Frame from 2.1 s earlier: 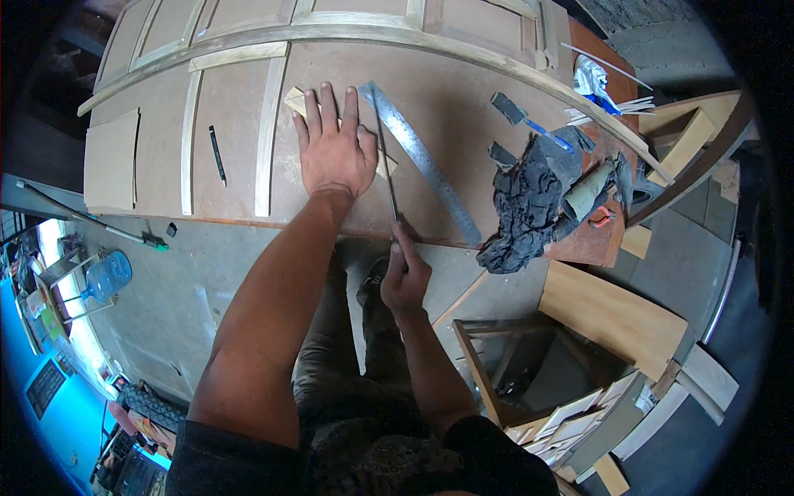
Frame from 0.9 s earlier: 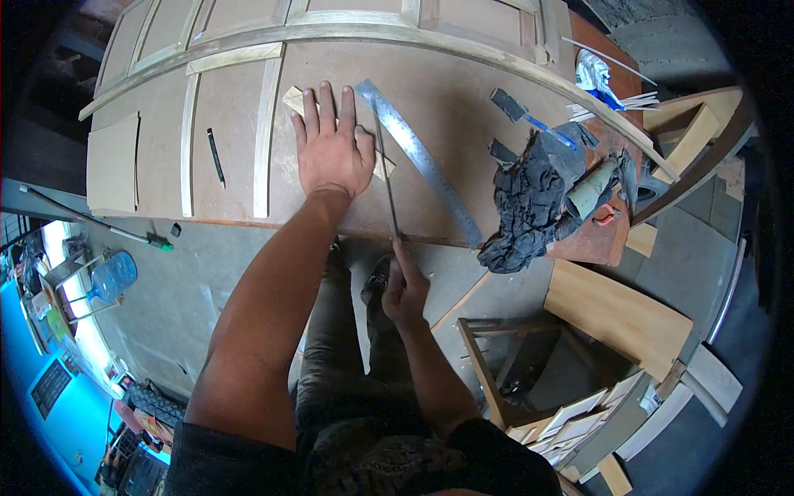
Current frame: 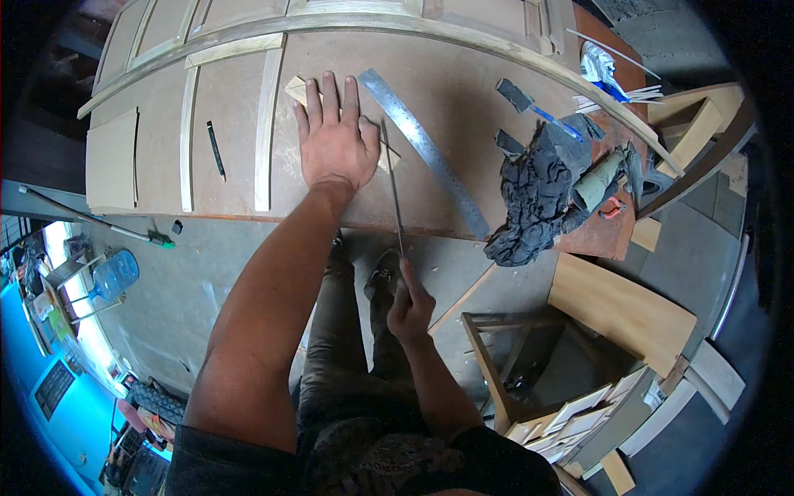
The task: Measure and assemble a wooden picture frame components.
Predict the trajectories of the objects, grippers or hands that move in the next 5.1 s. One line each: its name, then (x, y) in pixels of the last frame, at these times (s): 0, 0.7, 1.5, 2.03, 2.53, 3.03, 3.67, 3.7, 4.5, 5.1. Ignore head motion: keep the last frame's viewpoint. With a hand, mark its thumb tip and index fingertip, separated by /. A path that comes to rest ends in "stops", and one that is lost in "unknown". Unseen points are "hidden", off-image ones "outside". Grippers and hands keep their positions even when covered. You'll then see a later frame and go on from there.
thin hand saw: (395, 196) (394, 182) (400, 206) (393, 184) (392, 169) (401, 205) (397, 199) (394, 185) (391, 164) (401, 219)
right hand: (403, 283)/(405, 259) (402, 271)/(402, 248) (406, 291)/(409, 267) (405, 274)/(407, 249) (403, 262)/(405, 237) (406, 284)/(410, 261) (406, 280)/(408, 256) (405, 275)/(408, 250) (399, 255)/(402, 230) (404, 292)/(408, 269)

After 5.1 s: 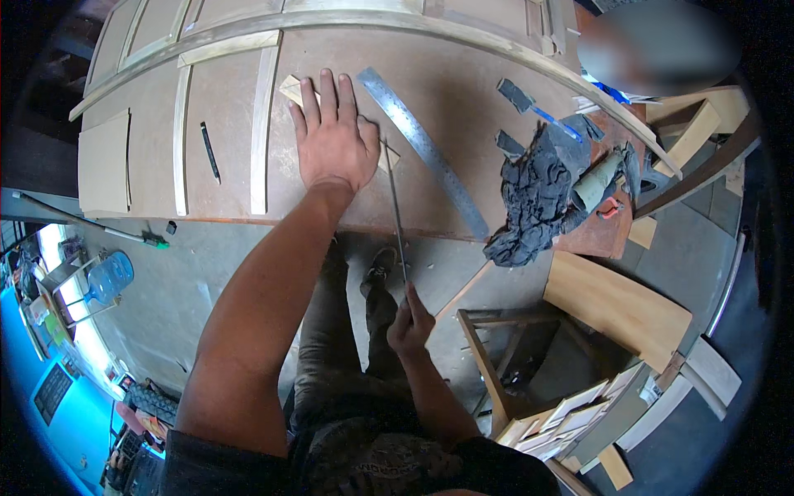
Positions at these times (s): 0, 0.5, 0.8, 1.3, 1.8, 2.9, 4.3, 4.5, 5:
thin hand saw: (398, 219) (388, 168) (394, 206) (388, 160) (390, 170) (387, 155) (395, 223) (388, 158) (392, 218)
right hand: (402, 293)/(407, 270) (393, 261)/(396, 236) (402, 293)/(405, 270) (399, 246)/(402, 221) (399, 263)/(403, 239) (394, 250)/(398, 226) (398, 305)/(401, 282) (396, 258)/(400, 232) (397, 303)/(399, 281)

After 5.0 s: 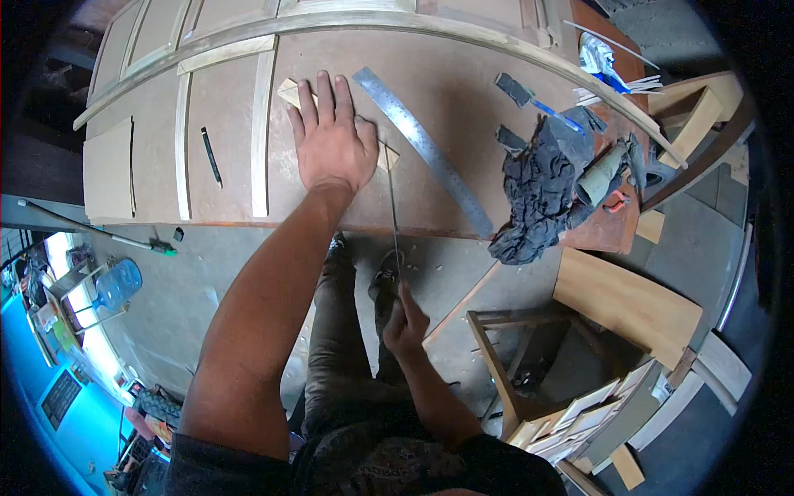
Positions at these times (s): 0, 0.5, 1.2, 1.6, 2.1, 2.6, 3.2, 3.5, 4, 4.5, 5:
thin hand saw: (395, 218) (394, 217) (398, 228) (397, 226) (390, 164) (393, 183) (386, 198) (390, 223) (380, 185) (381, 159) (390, 219)
right hand: (401, 304)/(403, 282) (402, 301)/(405, 278) (400, 305)/(405, 283) (399, 310)/(406, 287) (401, 262)/(405, 236) (401, 271)/(405, 247) (394, 287)/(397, 264) (397, 296)/(399, 273) (391, 276)/(392, 251) (392, 248)/(394, 224) (396, 302)/(399, 282)

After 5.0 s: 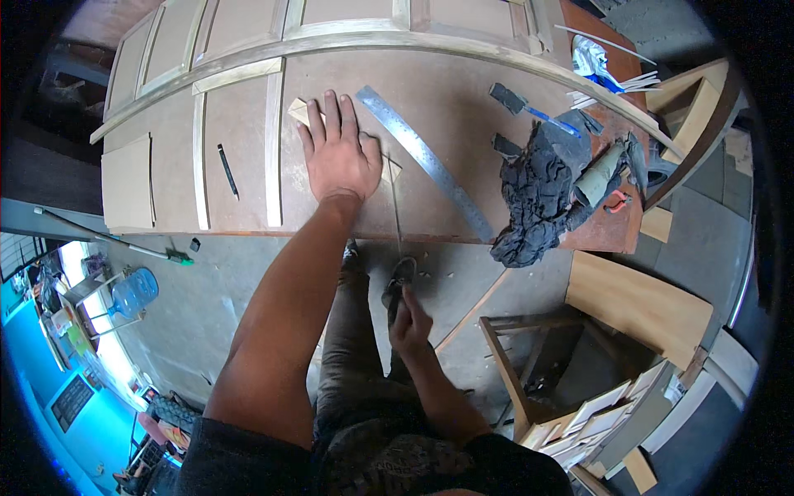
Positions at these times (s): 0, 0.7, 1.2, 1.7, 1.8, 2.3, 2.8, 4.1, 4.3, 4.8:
thin hand saw: (398, 226) (394, 175) (402, 235) (400, 215) (391, 167) (397, 185) (403, 234) (391, 170) (405, 234) (401, 215)
right hand: (405, 305)/(408, 286) (407, 263)/(410, 240) (407, 305)/(410, 284) (405, 303)/(409, 281) (402, 259)/(404, 236) (409, 269)/(411, 247) (410, 302)/(413, 282) (404, 261)/(404, 241) (410, 301)/(411, 281) (407, 297)/(408, 276)

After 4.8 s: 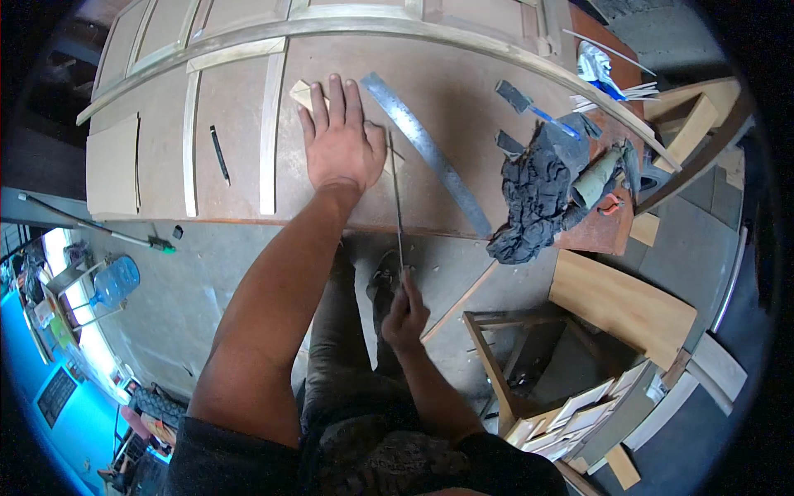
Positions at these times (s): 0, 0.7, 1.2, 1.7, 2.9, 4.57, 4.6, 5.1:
thin hand saw: (398, 208) (398, 230) (392, 183) (393, 165) (393, 179) (399, 228) (396, 207) (392, 153)
right hand: (401, 291)/(403, 270) (405, 308)/(407, 287) (402, 270)/(404, 248) (402, 257)/(407, 232) (401, 266)/(404, 244) (403, 291)/(404, 270) (401, 291)/(403, 269) (403, 236)/(407, 212)

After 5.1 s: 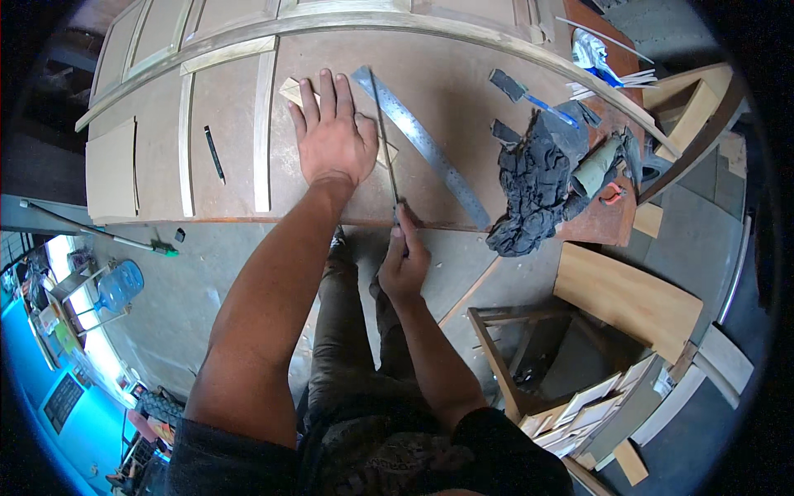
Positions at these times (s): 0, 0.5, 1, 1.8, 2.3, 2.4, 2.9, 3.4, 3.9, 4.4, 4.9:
thin hand saw: (386, 146) (393, 196) (398, 223) (398, 217) (387, 146) (391, 169) (398, 209) (385, 150) (395, 180) (399, 226) (384, 167)
right hand: (400, 231)/(403, 206) (400, 284)/(403, 263) (407, 303)/(409, 283) (407, 300)/(408, 277) (397, 238)/(400, 215) (397, 258)/(400, 236) (400, 282)/(402, 260) (394, 239)/(398, 214) (401, 262)/(404, 240) (404, 297)/(407, 274) (395, 255)/(398, 231)

